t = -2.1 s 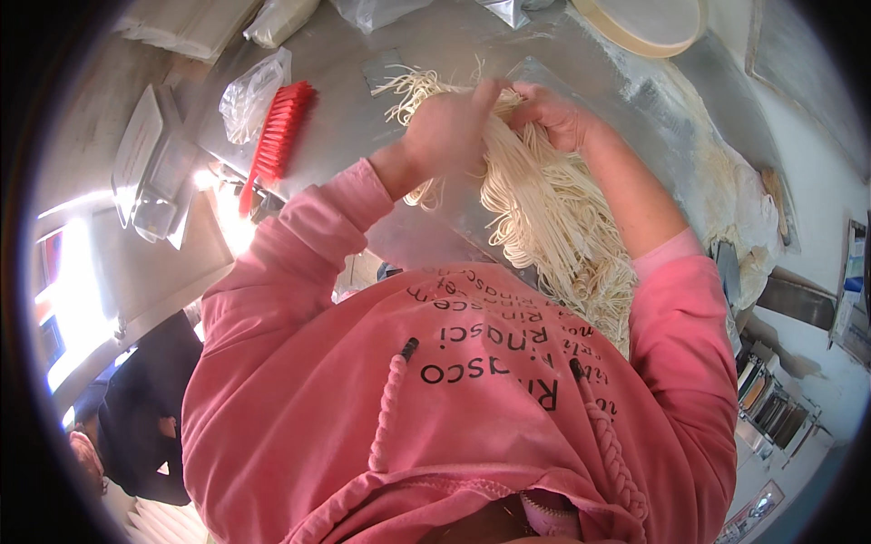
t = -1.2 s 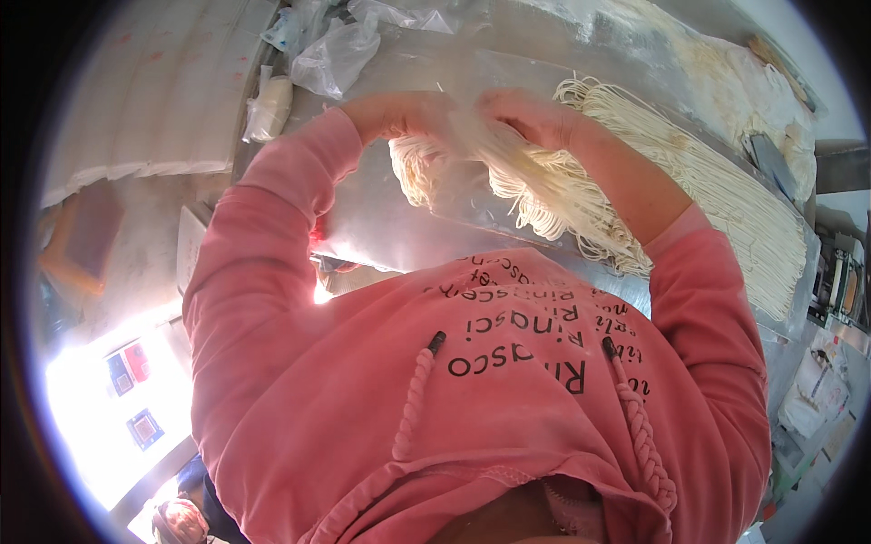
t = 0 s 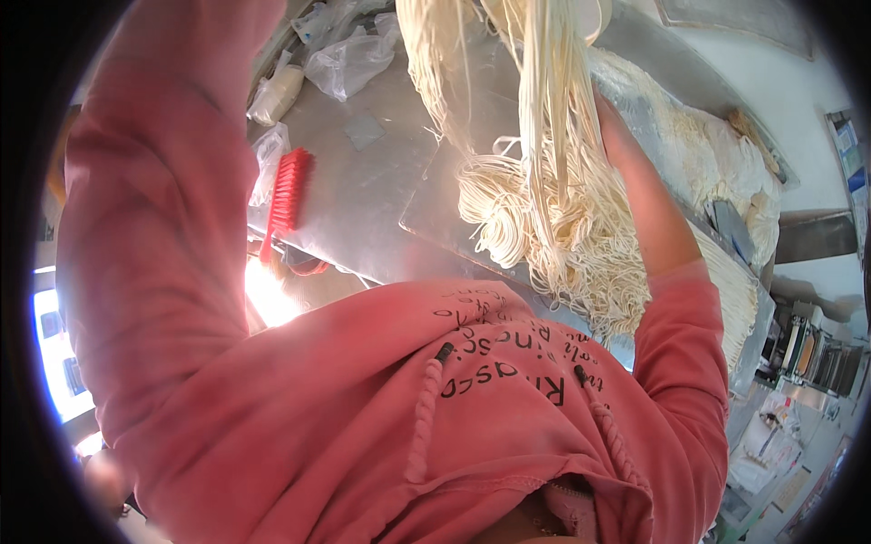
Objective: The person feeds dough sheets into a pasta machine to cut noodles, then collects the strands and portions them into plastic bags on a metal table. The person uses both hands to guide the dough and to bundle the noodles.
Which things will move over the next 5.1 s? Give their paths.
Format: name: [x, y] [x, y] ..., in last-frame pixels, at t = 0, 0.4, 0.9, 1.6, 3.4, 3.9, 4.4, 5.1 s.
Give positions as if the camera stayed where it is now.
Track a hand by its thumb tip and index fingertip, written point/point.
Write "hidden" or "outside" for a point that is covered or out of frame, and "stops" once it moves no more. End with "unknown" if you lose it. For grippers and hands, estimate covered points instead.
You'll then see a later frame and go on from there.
bundle of long noodles: [547, 68] [534, 85] [606, 115] [606, 110] [711, 13] outside [620, 55] [456, 86]
left hand: [464, 16]/outside [413, 35]/[438, 2] [564, 162]/[592, 94] [351, 28]/[376, 0] [418, 115]/[423, 95] unknown
right hand: [570, 93]/[550, 96] [573, 159]/[538, 177] [617, 147]/[607, 137] [609, 199]/[606, 168] outside unknown

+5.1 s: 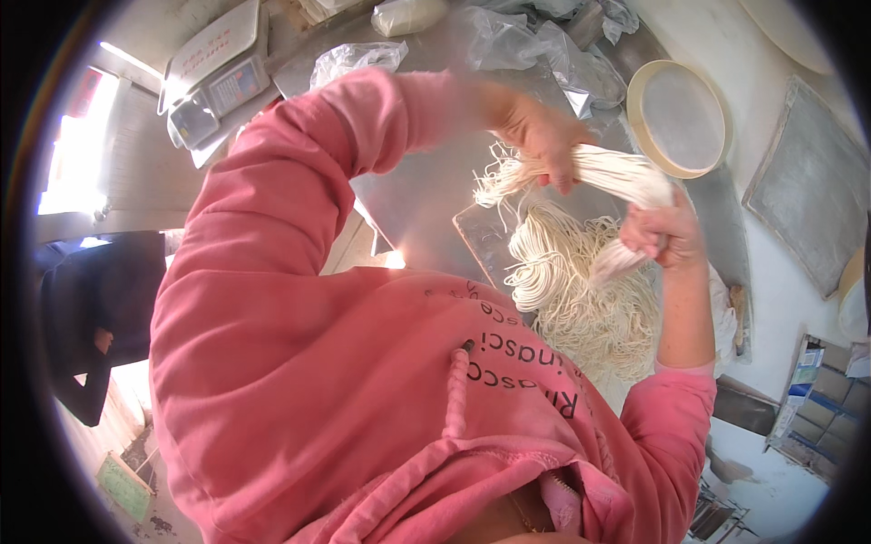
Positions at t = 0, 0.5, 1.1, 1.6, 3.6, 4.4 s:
bundle of long noodles: [619, 171] [561, 214] [526, 221] [508, 192] [718, 162] [759, 134]
left hand: [559, 182]/[565, 175] [536, 227]/[534, 239] [479, 141]/[505, 146] [470, 87]/[480, 90] unknown
right hand: [644, 217]/[633, 202] [584, 226]/[581, 226] [554, 266]/[546, 264] [552, 236]/[521, 237] [690, 253]/[663, 214] [747, 180]/[739, 151]

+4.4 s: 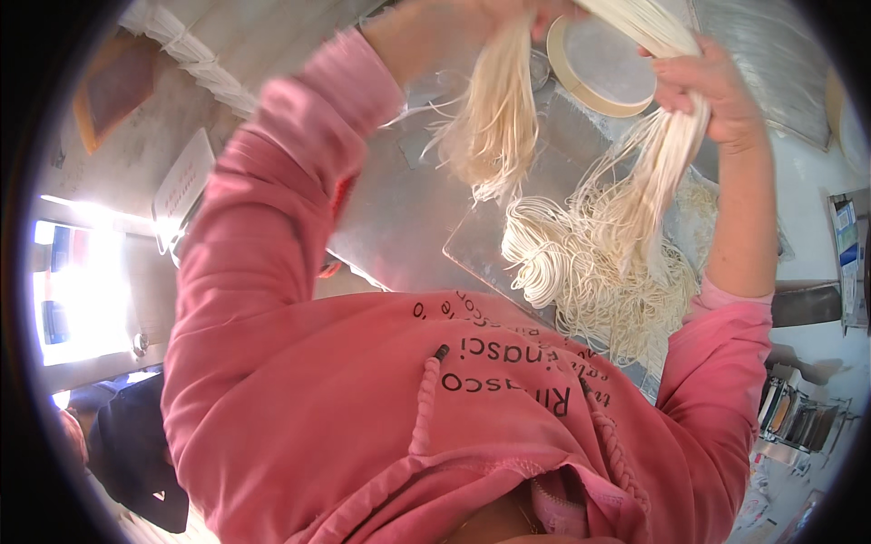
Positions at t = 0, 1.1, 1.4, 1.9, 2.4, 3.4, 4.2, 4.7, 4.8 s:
bundle of long noodles: [640, 24] [555, 104] [506, 234] [449, 58] [500, 36] [452, 141] [441, 114] [469, 158] [471, 164]
left hand: [586, 24]/[583, 21] [563, 145]/[550, 132] [484, 262]/[474, 259] outside/[458, 24] outside [435, 84]/[446, 96] [502, 60]/[472, 29] [440, 73]/[432, 69] [439, 93]/[434, 89]
right hand: [652, 74]/[634, 53] [569, 121]/[562, 114] [520, 260]/[508, 248] [524, 103]/[520, 101] [489, 78]/[490, 70] [484, 83]/[478, 98] [468, 130]/[479, 103] [488, 179]/[485, 156] [490, 180]/[486, 157]

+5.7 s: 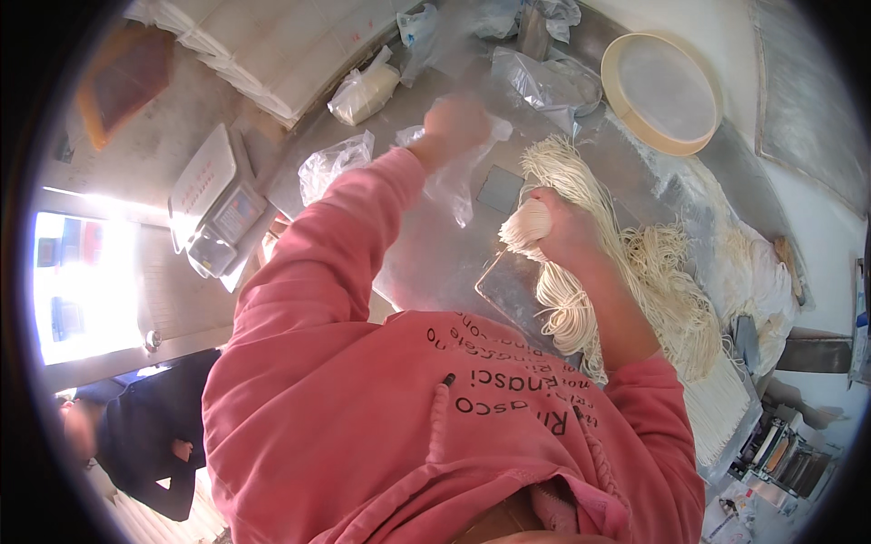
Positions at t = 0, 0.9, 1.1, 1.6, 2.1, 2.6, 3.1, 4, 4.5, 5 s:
bundle of long noodles: [527, 227] [590, 183] [549, 87] [447, 102] [433, 101] [444, 109] [430, 90] stops
clear plastic bag: [456, 163] [580, 107] [577, 96] [424, 96] [442, 102] [450, 110] [427, 87] stops
filled clear plastic bag: [333, 166] [333, 166] [333, 166] [333, 166] [333, 166] [333, 166] [333, 166] [333, 166] [350, 146] [355, 120]
left hand: [482, 127]/[475, 121] [533, 217]/[558, 191] [522, 206]/[536, 214] [333, 86]/[345, 91] [366, 73]/[373, 69] [422, 110]/[430, 99] [448, 163]/[438, 152] [360, 329]/[356, 324] [366, 272]/[356, 264] [337, 260]/[334, 260]
right hand: [532, 231]/[533, 193] [572, 126]/[589, 81] [556, 47]/[554, 17] [467, 94]/[469, 90] [451, 152]/[456, 144] [494, 184]/[492, 186] [508, 142]/[509, 137] [424, 205]/[408, 191] [346, 193]/[327, 186] [625, 299]/[627, 301]

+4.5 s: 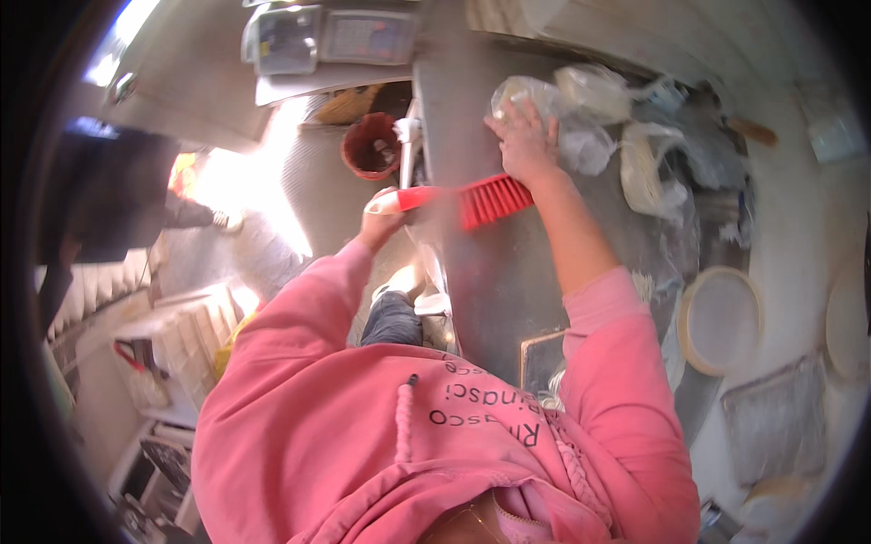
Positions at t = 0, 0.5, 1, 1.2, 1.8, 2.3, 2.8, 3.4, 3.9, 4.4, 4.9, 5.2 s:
red hand brush: [476, 201] [476, 201] [476, 201] [476, 201] [540, 182] [605, 212] [641, 250] stops
filled clear plastic bag: [547, 120] [580, 107] stops
clear plastic bag: [407, 156] [390, 134] [369, 132] [367, 146] [380, 193] [536, 303] [537, 263] [554, 292] [538, 247] [513, 257] [492, 185] [547, 172]
left hand: [411, 212]/[406, 193] [391, 170]/[387, 166] [369, 178]/[359, 180] [355, 195]/[345, 190] [370, 264]/[361, 252] [523, 263]/[536, 270] [520, 246]/[513, 239] [567, 276]/[558, 278] [538, 217]/[547, 189] [554, 248]/[567, 236] [499, 202]/[502, 188] [581, 303]/[619, 296]
right hand: [493, 147]/[482, 119] [583, 411]/[580, 412] [581, 436]/[584, 433] [520, 303]/[533, 288] [553, 240]/[563, 224] [557, 216]/[564, 198] [594, 274]/[581, 260] [625, 277]/[637, 258] [594, 290]/[595, 294] [539, 274]/[541, 252] [525, 254]/[530, 242] [623, 326]/[632, 329]

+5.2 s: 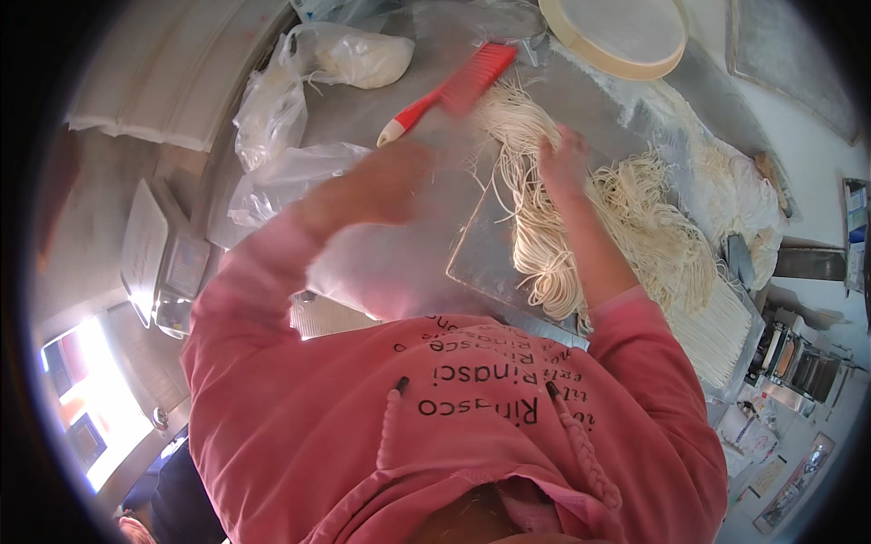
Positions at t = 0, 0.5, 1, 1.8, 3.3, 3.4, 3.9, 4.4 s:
bundle of long noodles: [528, 150] [543, 137] [541, 144] [595, 194] [526, 244] [508, 264] [518, 240] [414, 232]
left hand: [422, 205]/[446, 153] [496, 139]/[548, 96] [498, 122]/[512, 109] [445, 127]/[462, 80] [423, 180]/[448, 101] [503, 238]/[531, 155] [522, 244]/[513, 247] outside
right hand: [535, 143]/[551, 131] [534, 157]/[553, 150] [533, 149]/[545, 142] [625, 249]/[600, 247] [600, 222]/[596, 206] [576, 220]/[574, 204] [524, 237]/[508, 223] [491, 115]/[475, 52]

